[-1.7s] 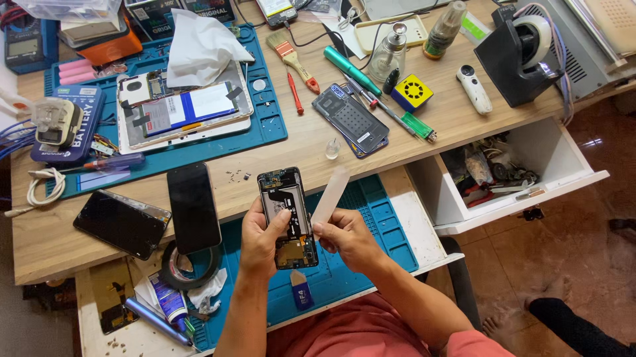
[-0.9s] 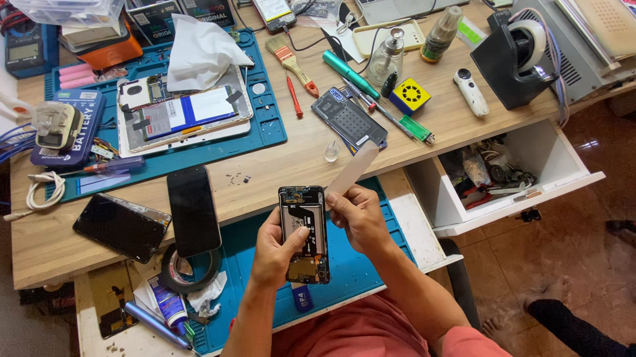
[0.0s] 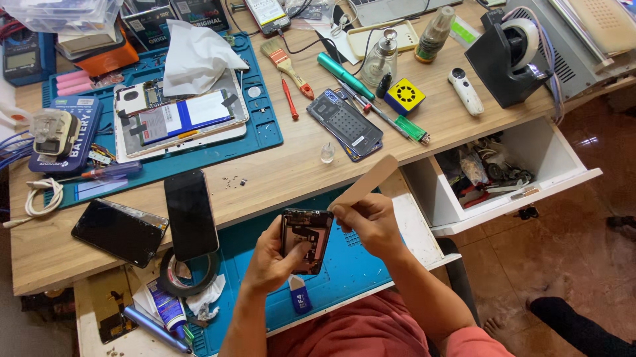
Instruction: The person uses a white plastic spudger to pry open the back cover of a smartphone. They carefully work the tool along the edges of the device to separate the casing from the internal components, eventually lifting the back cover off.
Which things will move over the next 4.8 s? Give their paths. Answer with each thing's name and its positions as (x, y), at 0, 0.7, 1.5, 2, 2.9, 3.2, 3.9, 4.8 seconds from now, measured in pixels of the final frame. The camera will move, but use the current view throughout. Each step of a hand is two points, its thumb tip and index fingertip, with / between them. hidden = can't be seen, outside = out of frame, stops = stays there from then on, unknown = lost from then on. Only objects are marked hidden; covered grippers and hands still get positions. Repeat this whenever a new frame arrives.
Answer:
black smartphone with exposed internals: (304, 241) (283, 237) (294, 222) (291, 218) (287, 217) (285, 196) (286, 179) (287, 213)
white flat plastic spudger: (364, 184) (370, 201) (377, 190) (376, 199) (379, 233) (370, 201) (368, 169) (353, 189)
left hand: (310, 244)/(310, 227) (293, 246)/(302, 232) (312, 233)/(309, 206) (305, 221)/(314, 205) (306, 221)/(316, 221) (295, 202)/(313, 193) (297, 186)/(312, 171) (303, 225)/(309, 190)
right hand: (337, 210)/(333, 212) (343, 243)/(326, 192) (327, 231)/(323, 231) (350, 204)/(340, 202) (348, 233)/(343, 226) (340, 195)/(337, 193) (334, 166)/(334, 163) (334, 190)/(339, 195)

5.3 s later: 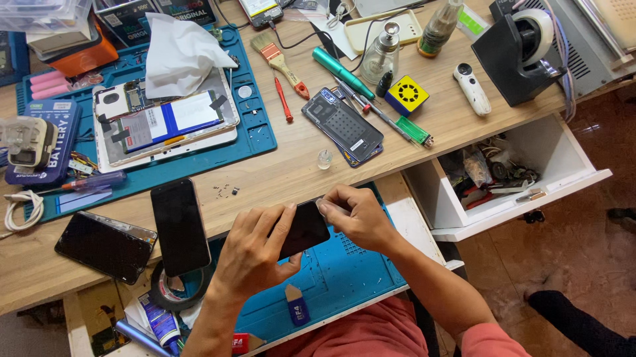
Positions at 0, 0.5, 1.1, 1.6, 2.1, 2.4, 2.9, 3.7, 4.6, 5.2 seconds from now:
black smartphone with exposed internals: (278, 234) (278, 235) (270, 239) (268, 237) (268, 237) (268, 237) (263, 234) (261, 235) (255, 234) (260, 237)
white flat plastic spudger: (340, 211) (339, 211) (340, 218) (340, 217) (338, 220) (317, 209) (308, 198) (306, 197) (322, 207) (313, 204)
small clear dropper bottle: (325, 159) (325, 159) (332, 161) (321, 190) hidden hidden hidden hidden (324, 149) (314, 151)
left hand: (297, 248)/(293, 205) (300, 250)/(292, 205) (295, 254)/(282, 202) (291, 250)/(283, 201) (290, 249)/(283, 201) (290, 249)/(283, 200) (285, 246)/(277, 197) (285, 246)/(275, 196) (279, 247)/(266, 196) (282, 246)/(273, 201)
right hand: (321, 207)/(324, 213) (320, 207)/(323, 214) (325, 169)/(323, 150) (330, 190)/(316, 188) (328, 197)/(312, 195) (325, 201)/(314, 202) (328, 210)/(317, 211) (328, 210)/(315, 205) (321, 156)/(318, 136) (302, 203)/(300, 194)

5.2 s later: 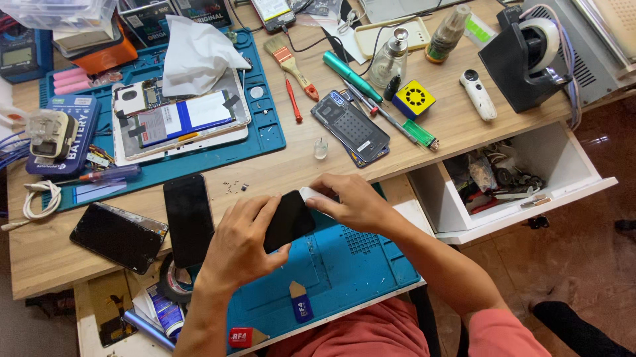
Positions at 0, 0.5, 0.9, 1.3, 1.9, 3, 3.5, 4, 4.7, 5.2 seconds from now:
black smartphone with exposed internals: (267, 231) (270, 231) (270, 231) (272, 232) (273, 229) (278, 228) (283, 232) (290, 237) stops
white flat plastic spudger: (320, 201) (340, 226) (342, 233) (340, 231) (342, 234) (343, 239) (352, 238) (350, 228) (349, 225) (361, 223)
left hand: (289, 241)/(281, 196) (289, 242)/(284, 197) (290, 240)/(281, 196) (294, 240)/(285, 197) (291, 237)/(281, 195) (297, 235)/(285, 193) (301, 238)/(291, 197) (309, 243)/(300, 202) (311, 245)/(301, 205) (306, 241)/(304, 207)
right hand: (309, 199)/(307, 191) (312, 205)/(313, 213) (313, 212)/(313, 222) (311, 203)/(313, 216) (315, 202)/(316, 213) (323, 209)/(320, 217) (327, 209)/(325, 219) (324, 197)/(324, 209) (319, 197)/(321, 203) (323, 203)/(326, 203)

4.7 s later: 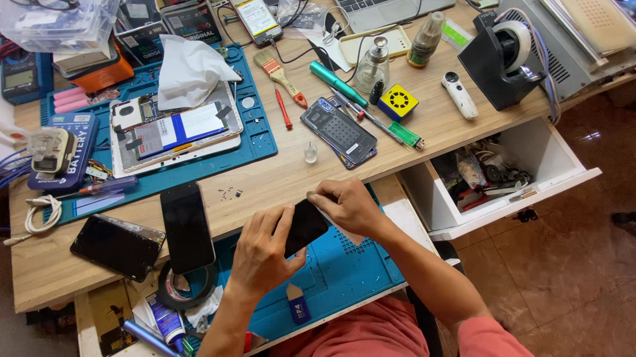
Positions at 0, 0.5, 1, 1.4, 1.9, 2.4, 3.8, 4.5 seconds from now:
black smartphone with exposed internals: (283, 238) (279, 238) (279, 240) (285, 240) (289, 237) (287, 234) (284, 198) (277, 185)
white flat plastic spudger: (339, 223) (350, 221) (350, 215) (352, 210) hidden hidden (318, 189) (322, 177)
left hand: (303, 244)/(292, 206) (299, 241)/(294, 207) (302, 248)/(300, 211) (307, 254)/(303, 213) (309, 239)/(314, 217) (306, 235)/(312, 216) (300, 201)/(304, 196) (300, 189)/(297, 179)
right hand: (309, 197)/(311, 203) (313, 203)/(316, 204) (316, 211)/(323, 210) (326, 209)/(330, 211) (324, 214)/(333, 212) (324, 212)/(332, 213) (328, 189)/(325, 189) (323, 176)/(314, 176)

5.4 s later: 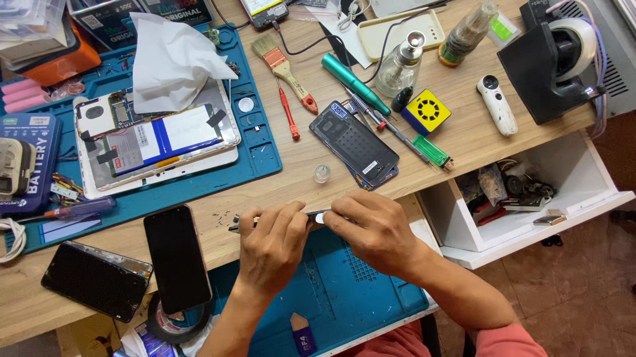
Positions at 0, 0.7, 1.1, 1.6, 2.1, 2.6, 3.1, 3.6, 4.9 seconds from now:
white flat plastic spudger: (323, 217) (318, 216) (313, 217) (316, 215) (331, 213) (345, 211) (346, 211) hidden (358, 231)
left hand: (311, 218)/(304, 217) (312, 217)/(308, 214) (313, 217)/(309, 215) (310, 219)/(306, 215) (310, 219)/(305, 213) (308, 219)/(303, 212) (313, 218)/(305, 212) (304, 216)/(306, 211) (326, 235)/(309, 182)
right hand: (334, 213)/(325, 221) (331, 213)/(329, 219) (322, 216)/(328, 223) (336, 215)/(333, 217) (335, 212)/(331, 216) (354, 209)/(354, 212) (351, 211)/(341, 212) (349, 214)/(345, 215) (350, 212)/(346, 224)

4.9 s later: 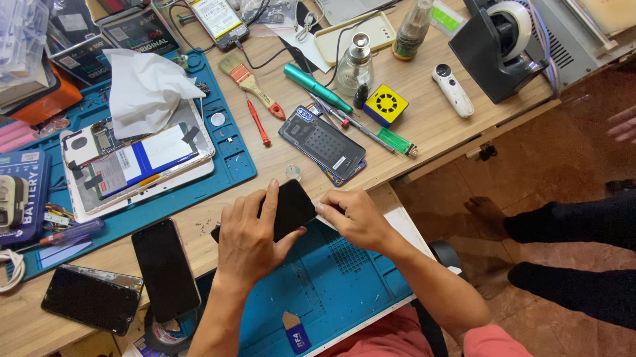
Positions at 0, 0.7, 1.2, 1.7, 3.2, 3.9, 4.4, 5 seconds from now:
black smartphone with exposed internals: (265, 218) (259, 246) (257, 236) (252, 235) (259, 227) (248, 225) (240, 228) (233, 230)
white flat plastic spudger: (328, 221) hidden hidden (322, 249) (329, 243) (335, 227) (329, 218) (326, 218)
left hand: (301, 229)/(276, 181) (300, 223)/(174, 272) (240, 242)/(238, 204) (238, 247)/(230, 211) (298, 247)/(225, 213) (290, 247)/(204, 226) (291, 240)/(206, 231) (280, 240)/(198, 233)
right hand: (318, 204)/(317, 216) (315, 280)/(311, 262) (309, 270)/(303, 255) (306, 254)/(301, 246) (305, 248)/(307, 248) (314, 254)/(307, 250) (304, 239)/(301, 246) (299, 230)/(295, 244)

